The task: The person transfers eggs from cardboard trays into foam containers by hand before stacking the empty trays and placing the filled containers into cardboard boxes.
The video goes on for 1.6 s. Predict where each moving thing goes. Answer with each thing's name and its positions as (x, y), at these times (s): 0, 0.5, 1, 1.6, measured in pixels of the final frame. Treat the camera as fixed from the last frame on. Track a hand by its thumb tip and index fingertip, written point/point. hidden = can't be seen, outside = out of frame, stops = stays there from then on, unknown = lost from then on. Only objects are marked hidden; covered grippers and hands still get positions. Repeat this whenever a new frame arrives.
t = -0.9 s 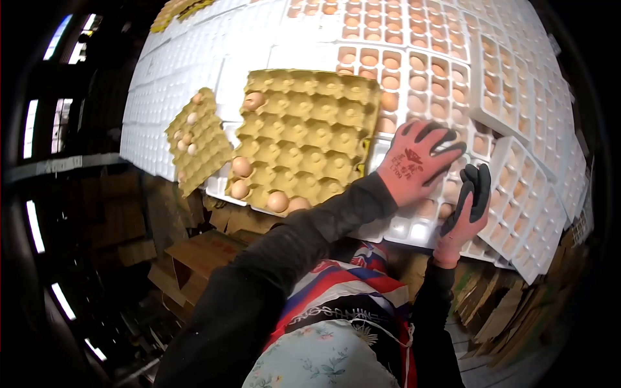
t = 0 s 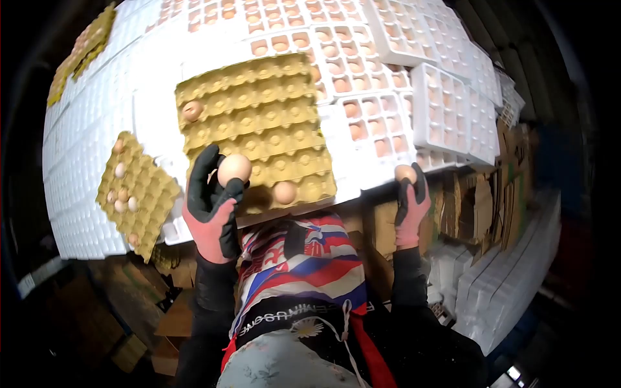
yellow cardboard egg tray: (256, 136) (256, 136) (256, 136) (233, 145)
cracked brown egg: (192, 110) (192, 110) (192, 110) (138, 198)
brown egg: (405, 175) (413, 160) hidden hidden
left hand: (239, 185)/(213, 154) (378, 190)/(384, 170) (207, 207)/(201, 176) (135, 210)/(122, 197)
right hand: (410, 182)/(413, 166) (403, 163)/(414, 149) (293, 205)/(274, 175) (158, 126)/(153, 103)

